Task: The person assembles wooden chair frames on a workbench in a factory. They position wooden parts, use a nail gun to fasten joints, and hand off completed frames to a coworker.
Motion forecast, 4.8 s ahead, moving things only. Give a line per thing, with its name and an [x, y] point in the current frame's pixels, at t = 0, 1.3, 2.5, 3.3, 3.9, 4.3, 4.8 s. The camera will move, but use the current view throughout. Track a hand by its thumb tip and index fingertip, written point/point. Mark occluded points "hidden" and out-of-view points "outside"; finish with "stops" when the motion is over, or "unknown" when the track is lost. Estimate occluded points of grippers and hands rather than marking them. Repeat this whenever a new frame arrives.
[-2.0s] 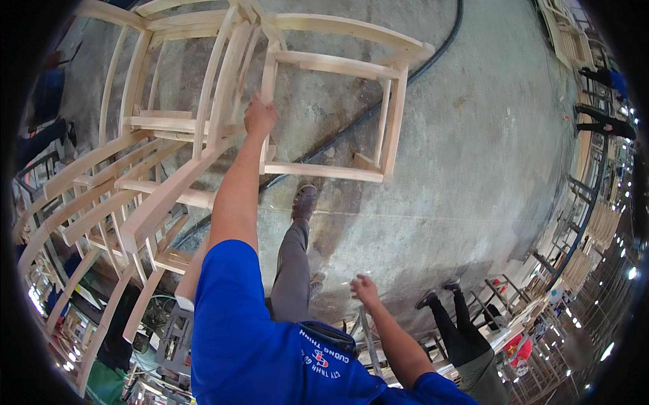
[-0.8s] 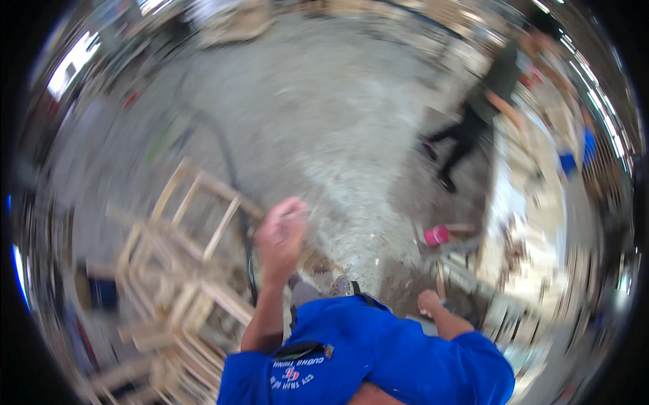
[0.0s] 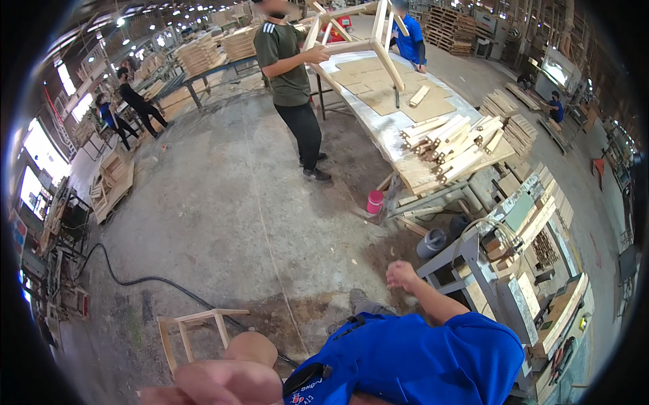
light wooden chair frame: [355, 43] [398, 141] [621, 289] [614, 253] [580, 260] [561, 266] [552, 265]
left hand: outside [286, 224]/[273, 206] [598, 256]/[595, 235] [580, 237]/[578, 229] [550, 239]/[549, 234] [540, 240]/[539, 238] [541, 270]/[529, 270]
right hand: [390, 265]/[389, 266] [561, 139]/[555, 119] unknown

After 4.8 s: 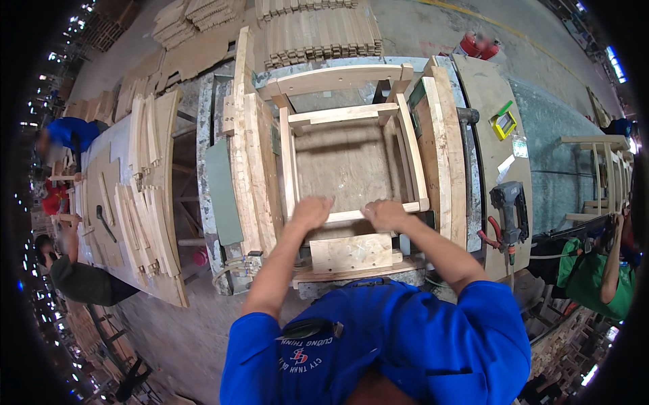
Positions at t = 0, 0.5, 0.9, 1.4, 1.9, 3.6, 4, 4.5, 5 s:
light wooden chair frame: [347, 147] [345, 153] [347, 158] [346, 163] [346, 167] [348, 157] [343, 159] [338, 164] [344, 161]
black mallet: [473, 137] [473, 137] [473, 137] [473, 137] [473, 137] [469, 139] outside [315, 39] [475, 113]
left hand: [331, 196]/[320, 205] [322, 210]/[312, 219] [321, 214]/[312, 227] [322, 219]/[316, 230] [238, 272]/[222, 256] [336, 205]/[330, 207] [336, 207]/[330, 210] [333, 211]/[330, 214] [334, 208]/[330, 208]
right hand: [366, 204]/[375, 201] [349, 218]/[360, 219] [346, 222]/[356, 221] [348, 212]/[362, 222] [349, 215]/[361, 225] [467, 142]/[467, 150] outside/[502, 5] [321, 45]/[319, 63] [478, 134]/[478, 138]

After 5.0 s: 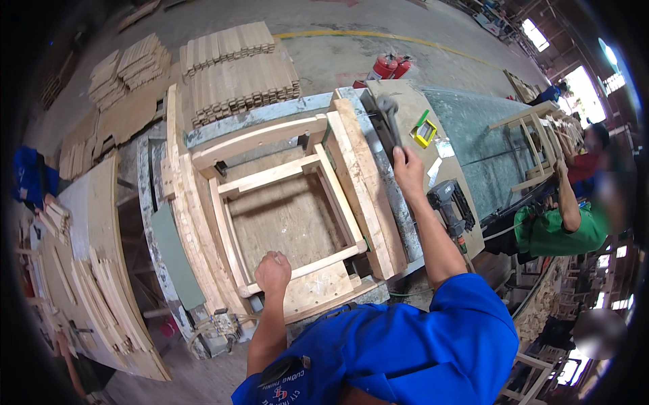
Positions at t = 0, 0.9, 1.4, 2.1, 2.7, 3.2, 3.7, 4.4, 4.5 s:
black mallet: [391, 129] [384, 155] stops
gray pneumatic nail gun: [450, 208] [461, 206] [461, 192] [346, 219] [332, 227] [331, 229] [339, 221] [327, 160] [327, 159]
left hand: [281, 253]/[277, 255] [280, 255]/[274, 256] [277, 252]/[275, 250] [376, 230]/[385, 228] [366, 234]/[379, 228] [364, 235]/[378, 230] [371, 231]/[385, 232] [339, 177]/[340, 177] [340, 178]/[340, 178]
right hand: [398, 147]/[399, 151] [438, 204]/[454, 193] [455, 178]/[453, 186] [344, 197]/[351, 215] [322, 218]/[333, 231] [322, 220]/[334, 234] [334, 212]/[348, 224] [329, 162]/[333, 169] [330, 162]/[333, 169]

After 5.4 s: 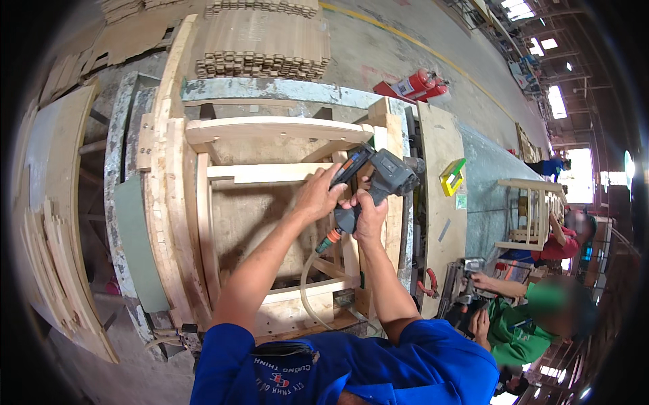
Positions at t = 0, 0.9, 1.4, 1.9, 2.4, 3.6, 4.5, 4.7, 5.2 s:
gray pneumatic nail gun: [370, 184] [226, 170] [247, 173] [250, 184] [266, 279] [314, 285] [442, 230] [444, 235] [444, 243]
black valve lever: [197, 364] [197, 364] [197, 364] [197, 364] [197, 364] hidden [182, 347] [188, 349] hidden
left hand: [341, 186]/[336, 163] [190, 193]/[206, 173] [238, 197]/[242, 190] [241, 208]/[247, 202] [248, 298]/[261, 295] [230, 332]/[223, 322] [179, 328]/[158, 327] [188, 327]/[167, 325] [243, 269]/[235, 242]
right hand: [359, 192]/[363, 180] [254, 189]/[238, 165] [243, 186]/[245, 185] [240, 191]/[247, 193] [269, 243]/[255, 273] [316, 266]/[309, 286] [431, 229]/[451, 225] [430, 236]/[453, 228] [329, 242]/[343, 226]

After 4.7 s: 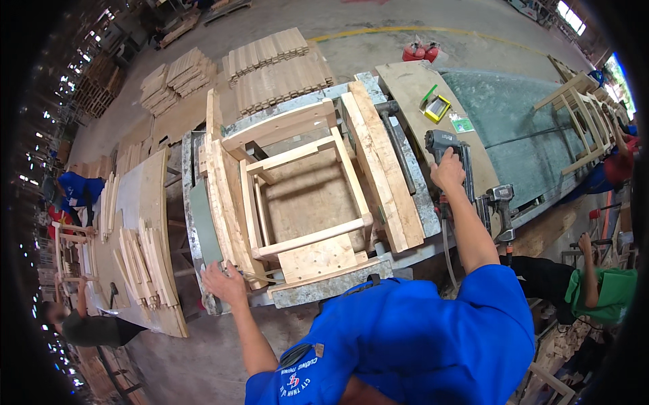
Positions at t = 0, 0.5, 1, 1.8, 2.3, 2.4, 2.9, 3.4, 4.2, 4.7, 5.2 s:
light wooden chair frame: [302, 184] [305, 183] [299, 179] [277, 144] [598, 123] [600, 125] [589, 143] [562, 122] [558, 129] stops
left hand: [226, 261]/[212, 258] [271, 221]/[262, 201] [256, 211]/[251, 187] [118, 256]/[112, 222] [435, 175]/[426, 145] [502, 164]/[498, 138] [543, 147]/[540, 149] [536, 125]/[529, 125] [354, 269]/[354, 266] [293, 356]/[296, 355] [332, 368]/[336, 369]
right hand: [433, 163]/[454, 147] [344, 197]/[357, 184] [355, 199]/[355, 196] [545, 287]/[601, 240] [585, 262]/[597, 246] [591, 231]/[594, 228] [574, 203]/[577, 206] [571, 154]/[571, 159] [526, 166]/[520, 167] [320, 258]/[319, 256] [276, 335]/[276, 333]

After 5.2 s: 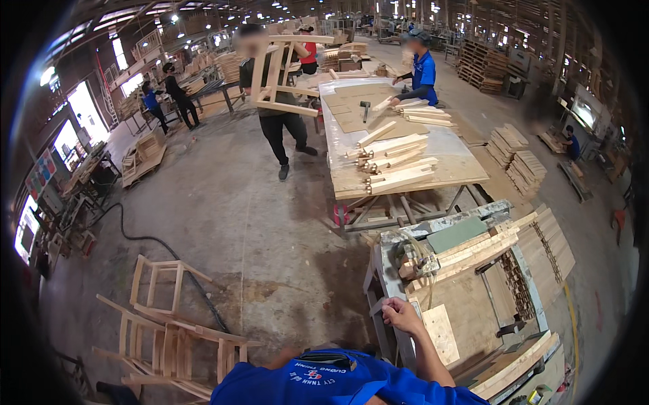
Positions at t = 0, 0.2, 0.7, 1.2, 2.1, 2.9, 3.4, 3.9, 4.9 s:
light wooden chair frame: [287, 75] [287, 75] [227, 108] [207, 122] [408, 155] [541, 303] [550, 306] [551, 303] [531, 294]
left hand: [307, 344]/[301, 346] [307, 335]/[302, 334] [278, 291]/[283, 295] [248, 315]/[253, 319] [314, 174]/[317, 162] [499, 254]/[499, 238] [498, 263]/[502, 255] [491, 267]/[493, 260] [487, 267]/[488, 260]
right hand: [382, 306]/[381, 305] [372, 294]/[369, 296] [276, 139]/[274, 145] [253, 135]/[270, 127] [531, 231]/[528, 195] unknown

